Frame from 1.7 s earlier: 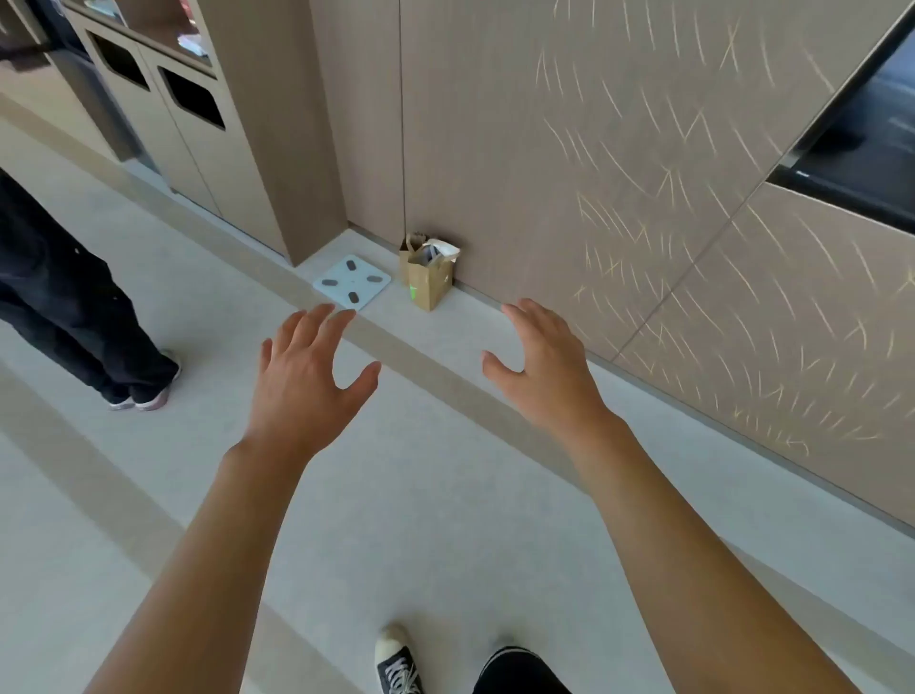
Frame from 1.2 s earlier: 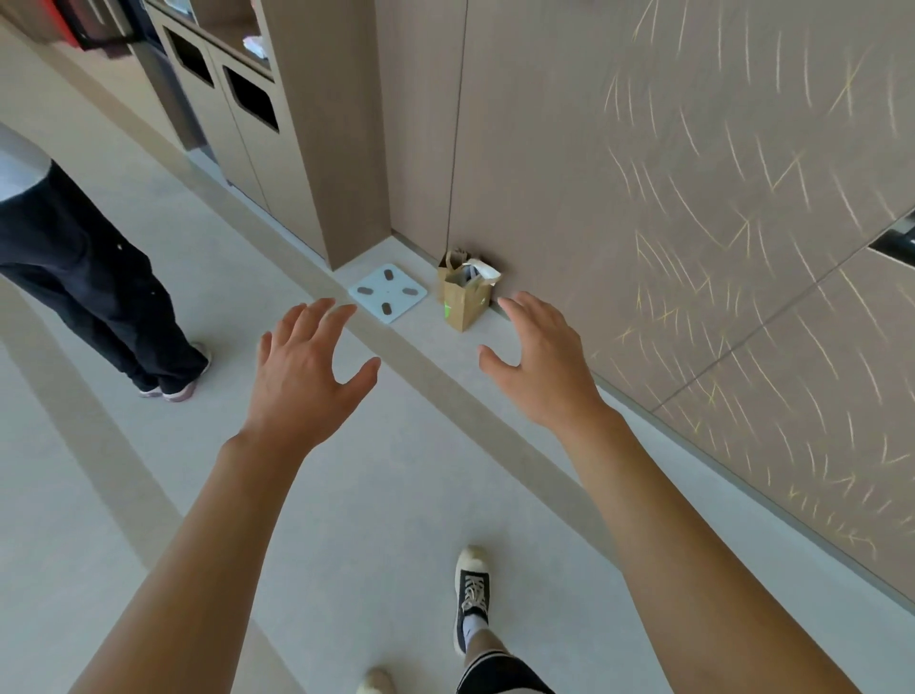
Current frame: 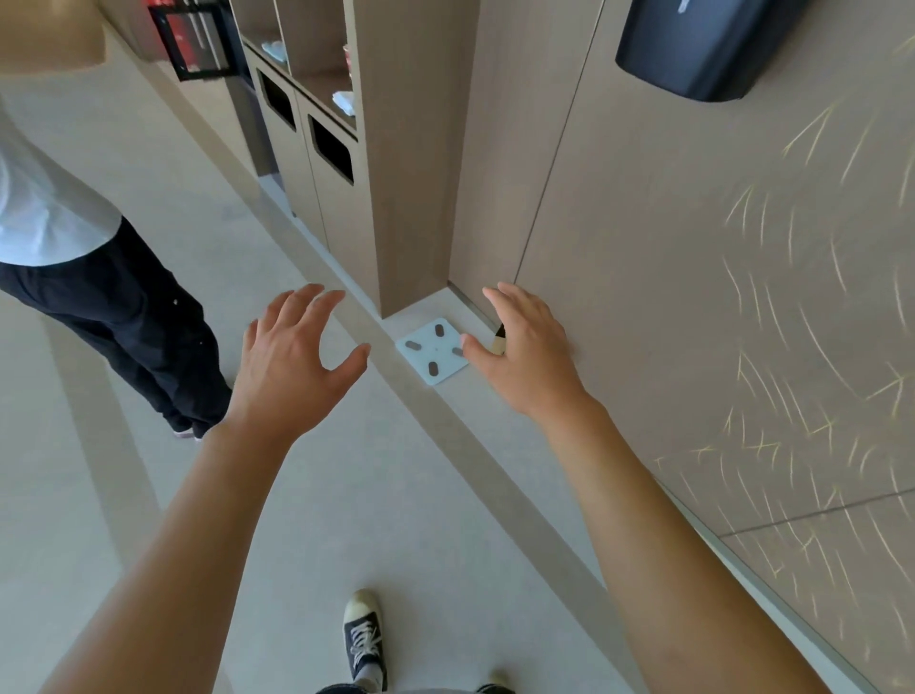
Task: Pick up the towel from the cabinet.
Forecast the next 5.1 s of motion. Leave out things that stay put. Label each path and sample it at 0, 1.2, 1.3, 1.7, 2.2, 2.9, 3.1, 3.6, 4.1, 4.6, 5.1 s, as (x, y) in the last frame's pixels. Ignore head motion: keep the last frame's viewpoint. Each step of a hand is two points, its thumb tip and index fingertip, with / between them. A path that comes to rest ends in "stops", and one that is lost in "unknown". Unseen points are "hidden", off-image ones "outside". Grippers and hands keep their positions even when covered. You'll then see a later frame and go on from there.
left hand: (363, 344)/(337, 293) (327, 197)/(306, 166) (341, 184)/(320, 155) (359, 145)/(337, 125) (331, 112)/(314, 95) (269, 89)/(257, 67) (269, 84)/(261, 71) (298, 74)/(289, 60) (299, 65)/(295, 51) (280, 46)/(287, 37) (297, 60)/(309, 53)
right hand: (469, 332)/(491, 285) (412, 183)/(429, 159) (420, 171)/(435, 150) (427, 145)/(437, 130) (391, 111)/(402, 95) (316, 88)/(333, 78) (316, 91)/(332, 82) (330, 78)/(341, 72) (325, 73)/(335, 65) (303, 70)/(320, 68) (318, 81)/(335, 80)

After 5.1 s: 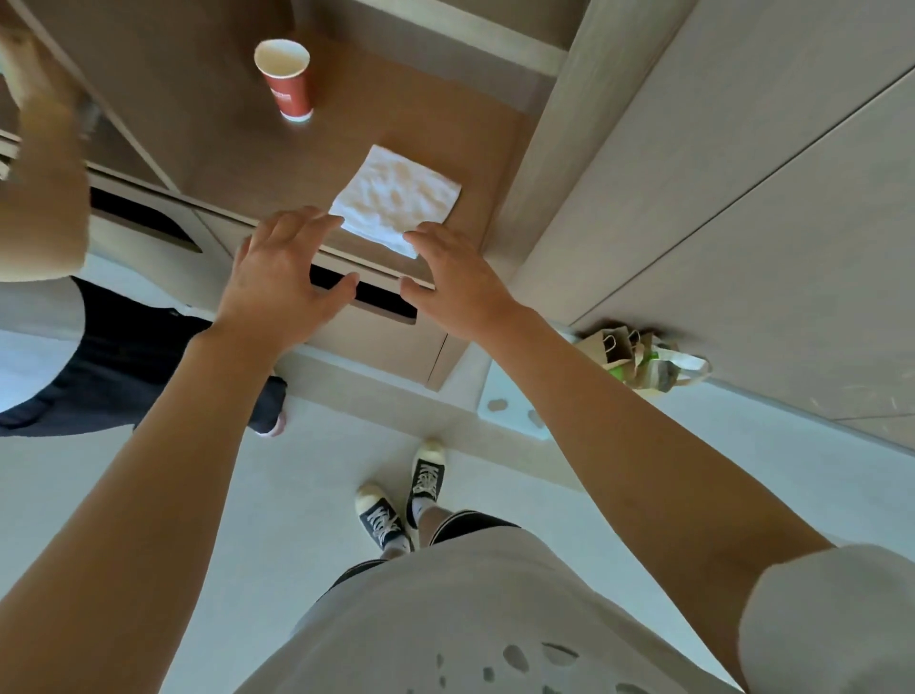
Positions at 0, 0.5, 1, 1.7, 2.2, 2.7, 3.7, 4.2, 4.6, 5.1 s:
white folded towel: (395, 199) (395, 199) (395, 199) (387, 206) (372, 222) (366, 228) (417, 254) (541, 355) (716, 528) outside
left hand: (352, 275)/(335, 220) (364, 264)/(355, 215) (357, 249)/(362, 209) (341, 269)/(345, 235) (334, 267)/(338, 234) (315, 259)/(322, 230) (369, 251)/(387, 223) (475, 344)/(492, 314) (616, 483)/(639, 444) (758, 636)/(793, 615)
right hand: (404, 283)/(411, 242) (398, 256)/(406, 211) (389, 242)/(401, 209) (377, 236)/(401, 187) (369, 244)/(394, 215) (373, 246)/(393, 230) (417, 262)/(446, 267) (534, 366)/(555, 377) (703, 536)/(714, 544) outside

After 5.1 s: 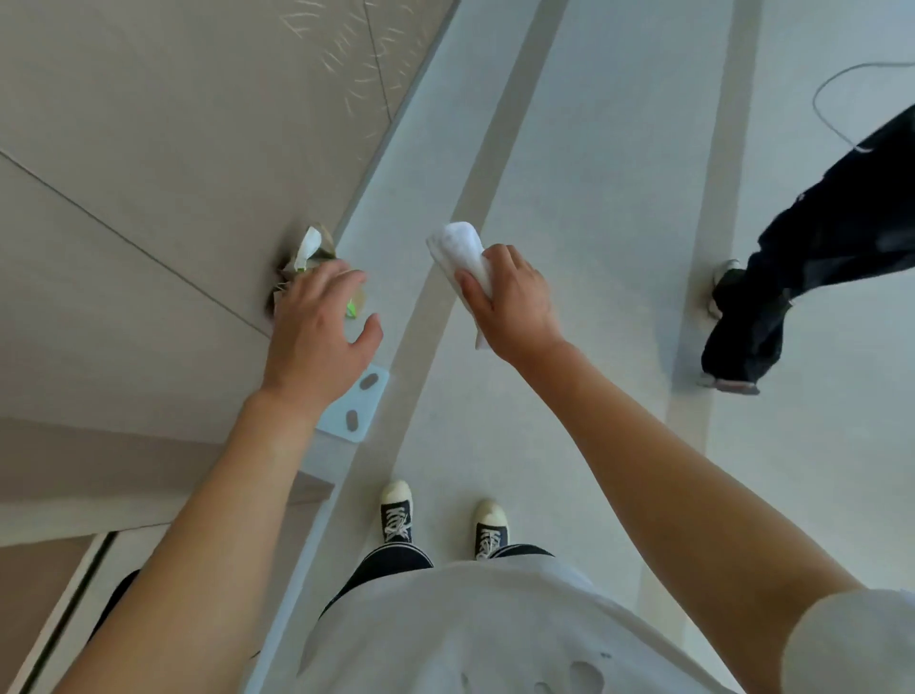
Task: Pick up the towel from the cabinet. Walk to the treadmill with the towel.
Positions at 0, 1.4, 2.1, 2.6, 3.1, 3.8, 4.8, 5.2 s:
white folded towel: (463, 265) (866, 316) outside outside outside outside outside outside
left hand: (370, 318)/(361, 284) (770, 242)/(779, 218) outside outside outside outside outside outside
right hand: (468, 273)/(490, 276) (871, 318)/(874, 341) outside outside outside outside outside outside

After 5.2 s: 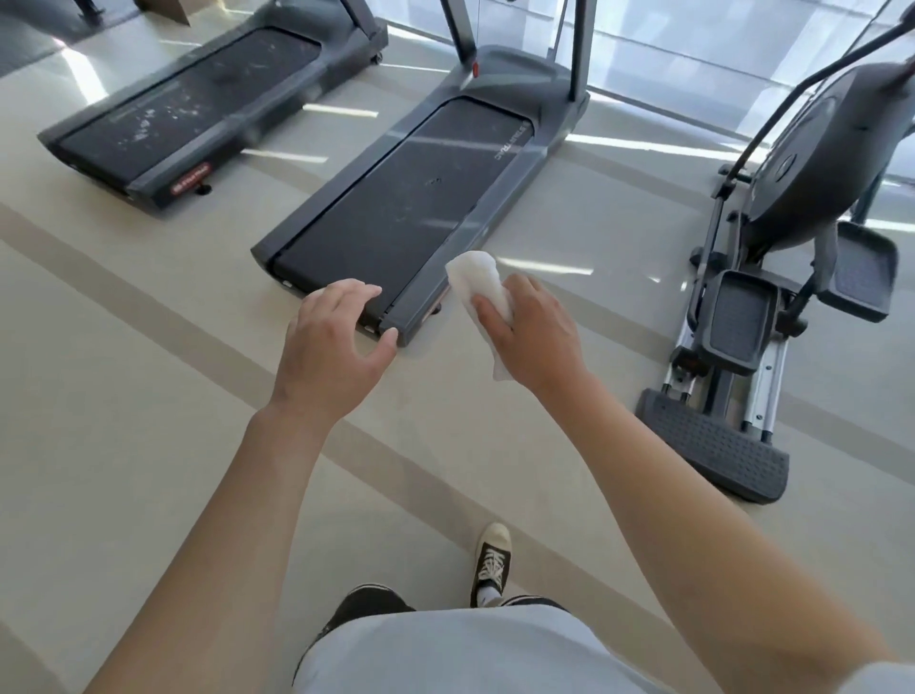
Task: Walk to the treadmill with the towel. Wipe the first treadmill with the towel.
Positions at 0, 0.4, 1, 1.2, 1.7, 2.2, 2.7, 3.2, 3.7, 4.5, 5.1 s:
white folded towel: (480, 293) (504, 237) (442, 142) (415, 112) (395, 80) (390, 88) (364, 137) (349, 194) (336, 246) (366, 289) (350, 289)
left hand: (388, 331)/(376, 295) (423, 264)/(407, 238) (372, 164)/(361, 152) (349, 137)/(338, 124) (344, 108)/(329, 105) (366, 107)/(346, 112) (341, 159)/(325, 165) (334, 215)/(322, 220) (346, 272)/(335, 272) (354, 299)/(337, 293) (355, 294)/(341, 294)
right hand: (484, 297)/(512, 314) (505, 239)/(526, 249) (446, 142)/(463, 153) (417, 111)/(434, 121) (398, 80)/(413, 85) (390, 83)/(404, 88) (364, 134)/(371, 134) (349, 191)/(351, 189) (338, 245)/(332, 242) (373, 288)/(369, 290) (357, 288)/(354, 289)

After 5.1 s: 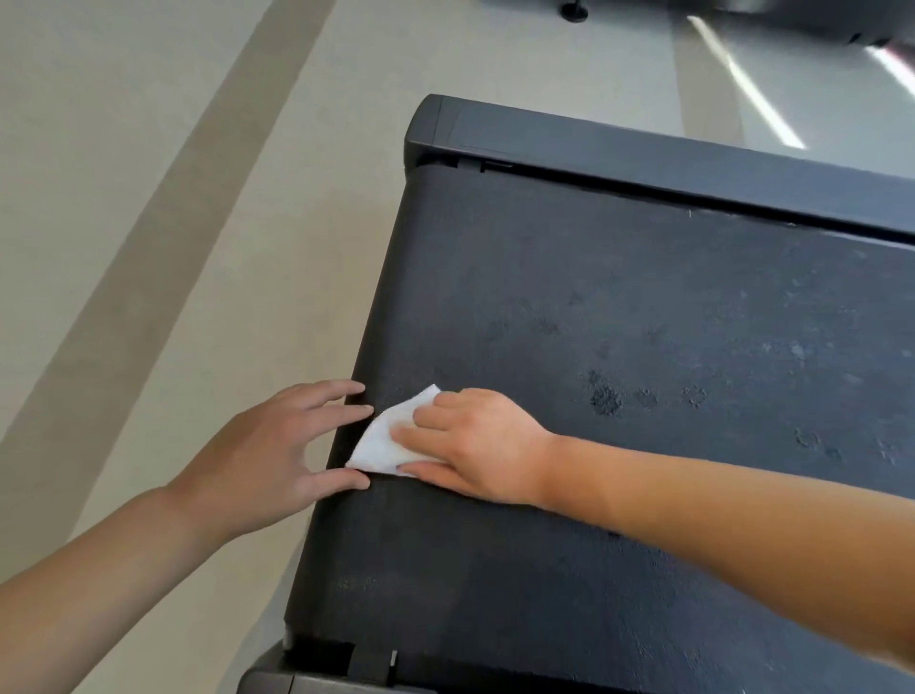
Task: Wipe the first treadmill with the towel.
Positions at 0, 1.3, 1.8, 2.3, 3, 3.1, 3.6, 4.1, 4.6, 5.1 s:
white folded towel: (396, 434) (537, 232) (463, 381) (401, 436) (478, 462) (565, 321) (622, 431) (479, 507) (504, 442) (598, 275)
left hand: (366, 480)/(373, 409) (373, 483)/(365, 443) (375, 475)/(383, 405) (357, 469)/(375, 404) (394, 431)/(415, 402) (445, 455)/(463, 417) (471, 403)/(488, 362) (462, 406)/(482, 366) (461, 430)/(477, 388) (439, 399)/(451, 358)
right hand: (402, 466)/(409, 446) (527, 245)/(540, 237) (467, 407)/(469, 396) (404, 469)/(398, 452) (489, 483)/(484, 455) (559, 331)/(571, 330) (623, 450)/(637, 453) (503, 529)/(499, 498) (511, 476)/(515, 459) (594, 288)/(607, 287)

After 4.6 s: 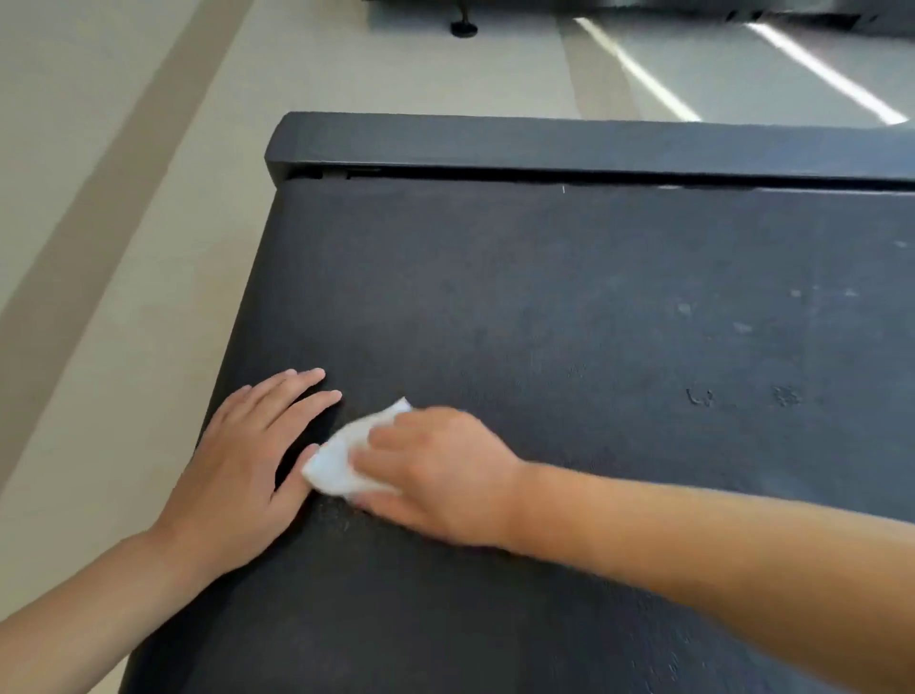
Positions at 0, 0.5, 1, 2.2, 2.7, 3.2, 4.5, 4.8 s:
white folded towel: (355, 452) (453, 259) (465, 207) (494, 228) (351, 352) (329, 664) (445, 494) (619, 274)
left hand: (312, 446)/(336, 398) (289, 416)/(307, 370) (233, 402)/(283, 368) (268, 433)/(269, 386) (240, 427)/(268, 383) (333, 421)/(360, 381) (413, 425)/(426, 379) (419, 392)/(432, 347)
right hand: (360, 488)/(374, 468) (448, 273)/(469, 271) (461, 210)/(485, 225) (491, 229)/(518, 240) (351, 382)/(355, 377) outside/(341, 641) (462, 529)/(465, 502) (618, 287)/(617, 290)

